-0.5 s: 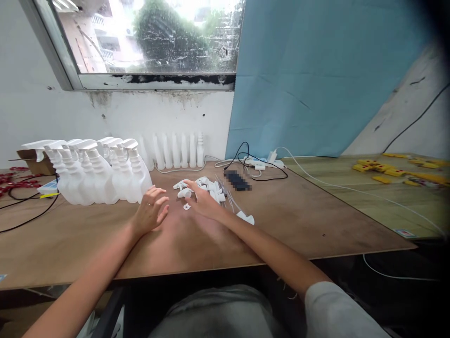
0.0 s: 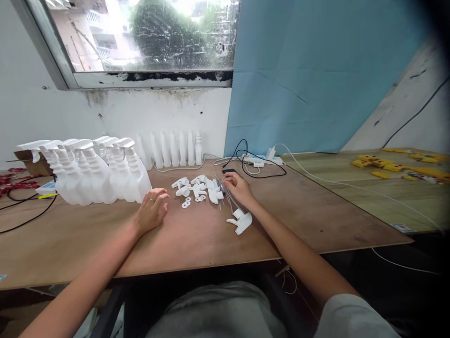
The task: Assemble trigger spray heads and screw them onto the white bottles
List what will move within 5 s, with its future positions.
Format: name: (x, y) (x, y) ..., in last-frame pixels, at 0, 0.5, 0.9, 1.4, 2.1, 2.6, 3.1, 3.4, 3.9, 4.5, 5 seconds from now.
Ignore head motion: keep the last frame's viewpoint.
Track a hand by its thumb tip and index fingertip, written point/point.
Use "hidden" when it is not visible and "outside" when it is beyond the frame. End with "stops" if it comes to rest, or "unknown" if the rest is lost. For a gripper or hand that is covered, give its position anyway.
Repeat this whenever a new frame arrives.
left hand: (165, 205)/(169, 198) (165, 206)/(170, 199) (165, 206)/(170, 200) (176, 199)/(181, 188) (183, 196)/(184, 188) (189, 200)/(188, 192) (188, 199)/(187, 191) (189, 204)/(190, 195) (188, 203)/(189, 194) (187, 203)/(189, 194) (187, 198)/(186, 190)
right hand: (227, 183)/(223, 176) (226, 186)/(221, 182) (225, 186)/(221, 184) (192, 208)/(187, 207) (192, 191)/(188, 191) (192, 195)/(185, 194) (199, 196)/(189, 197) (191, 196)/(189, 197) (189, 198)/(189, 200) (189, 197)/(188, 201) (196, 189)/(191, 190)

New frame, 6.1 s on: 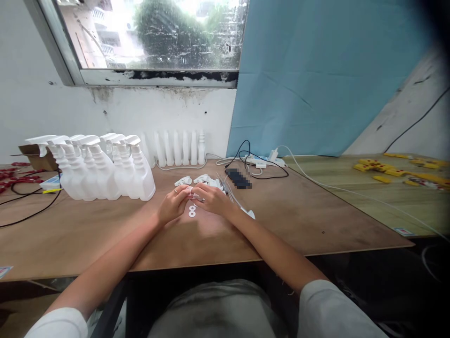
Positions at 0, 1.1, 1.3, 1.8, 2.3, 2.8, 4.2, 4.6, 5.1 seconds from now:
white trigger spray head: (191, 193) (190, 193) (190, 191) (192, 193) (191, 192) (183, 184) (192, 193) stops
left hand: (188, 197)/(193, 194) (189, 199)/(191, 196) (189, 197)/(192, 194) (190, 198)/(189, 194) (190, 200)/(189, 197) (190, 189)/(187, 181) (198, 199)/(195, 191) stops
right hand: (193, 198)/(192, 196) (193, 200)/(191, 197) (195, 198)/(191, 192) (197, 197)/(190, 191) (196, 197)/(189, 195) (211, 181)/(209, 175) (216, 173)/(216, 175) (216, 174)/(215, 175) (206, 183)/(204, 180)

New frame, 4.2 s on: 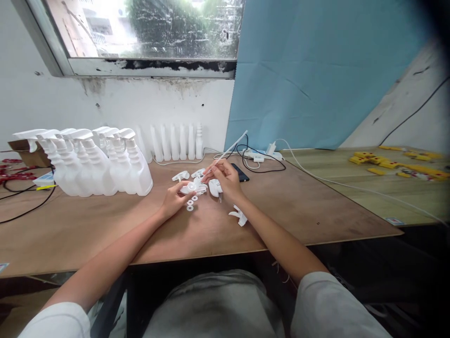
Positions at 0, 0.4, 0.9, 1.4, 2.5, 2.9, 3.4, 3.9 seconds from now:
white trigger spray head: (190, 188) (190, 188) (191, 188) (189, 194) (188, 187) (205, 181) (232, 174) (234, 174)
thin translucent dip tube: (226, 152) (227, 154) (223, 155) (219, 157) (193, 166) (208, 139) (239, 134) (237, 141)
left hand: (196, 193)/(193, 186) (196, 193)/(193, 186) (196, 194)/(195, 187) (195, 197)/(196, 192) (194, 189)/(194, 187) (197, 169)/(206, 169) (158, 149)/(149, 143) (153, 142)/(149, 138)
right hand: (214, 167)/(213, 169) (214, 167)/(213, 169) (203, 177)/(202, 174) (195, 186)/(195, 188) (195, 183)/(191, 183) (212, 184)/(209, 174) (238, 176)/(237, 168) (241, 172)/(240, 168)

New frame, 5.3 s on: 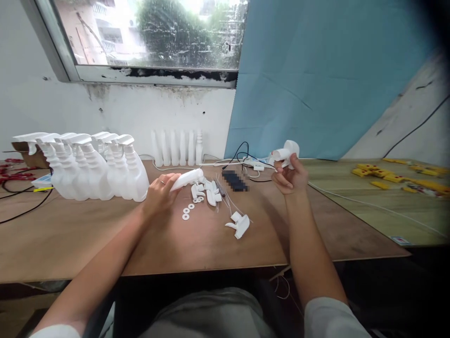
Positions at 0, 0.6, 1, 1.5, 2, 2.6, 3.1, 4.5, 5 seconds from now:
white trigger spray head: (286, 153) (277, 156) (219, 176) (209, 161) (197, 161) (192, 166) (198, 168) (192, 173) (191, 174)
thin translucent dip tube: (243, 163) (233, 170) hidden hidden hidden hidden hidden hidden hidden
white plastic bottle: (179, 182) (181, 184) (189, 190) (194, 213) (193, 214) (192, 217) (199, 195) (196, 224) (192, 226)
left hand: (180, 188)/(181, 176) (182, 190)/(183, 177) (190, 197)/(191, 182) (201, 219)/(194, 195) (183, 172)/(187, 158) (187, 179)/(192, 172) (206, 192)/(191, 185) (185, 169)/(187, 166) (185, 169)/(189, 165)
right hand: (292, 153)/(272, 155) (280, 156)/(264, 162) (216, 179)/(218, 184) (207, 173)/(206, 169) (197, 174)/(194, 170) (194, 177)/(186, 161) (203, 178)/(200, 156) (198, 189)/(188, 183) (195, 191)/(188, 182)

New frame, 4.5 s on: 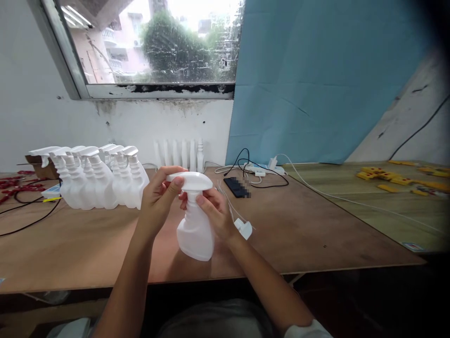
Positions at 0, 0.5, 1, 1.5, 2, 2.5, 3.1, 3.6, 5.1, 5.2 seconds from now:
white trigger spray head: (191, 182) (190, 183) (191, 184) (190, 184) (190, 185) (189, 186) (189, 188) (188, 188) (187, 196) (186, 196)
white plastic bottle: (195, 231) (191, 233) (193, 233) (192, 233) (193, 233) (192, 233) (192, 235) (190, 237) (191, 246) (190, 247)
left hand: (184, 179)/(187, 176) (185, 179)/(188, 175) (185, 179)/(190, 175) (186, 181)/(189, 177) (185, 182)/(189, 178) (185, 182)/(188, 178) (186, 184)/(189, 180) (185, 184)/(188, 181) (196, 256)/(187, 235) (195, 256)/(186, 236)
right hand: (197, 197)/(188, 192) (194, 200)/(188, 191) (196, 198)/(187, 194) (189, 205)/(190, 187) (197, 198)/(189, 190) (192, 204)/(192, 188) (190, 203)/(184, 194) (188, 205)/(181, 192) (171, 211)/(172, 211) (171, 213)/(172, 213)

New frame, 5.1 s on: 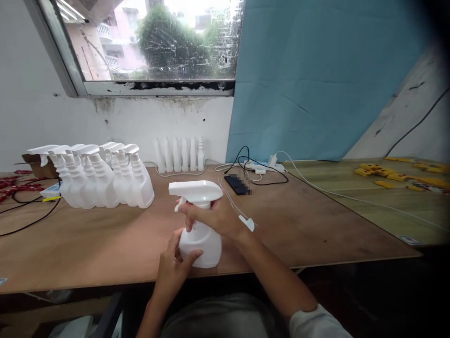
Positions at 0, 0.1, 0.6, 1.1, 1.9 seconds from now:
white trigger spray head: (197, 192) (196, 192) (14, 177) (18, 167) (18, 167)
white plastic bottle: (200, 242) (200, 243) (57, 215) (54, 205) (54, 205)
left hand: (201, 253)/(191, 232) (200, 253)/(191, 233) (74, 223)/(47, 232) unknown
right hand: (178, 208)/(178, 208) (178, 209)/(178, 210) (197, 256)/(192, 224) (197, 268)/(190, 234) (198, 271)/(188, 248)

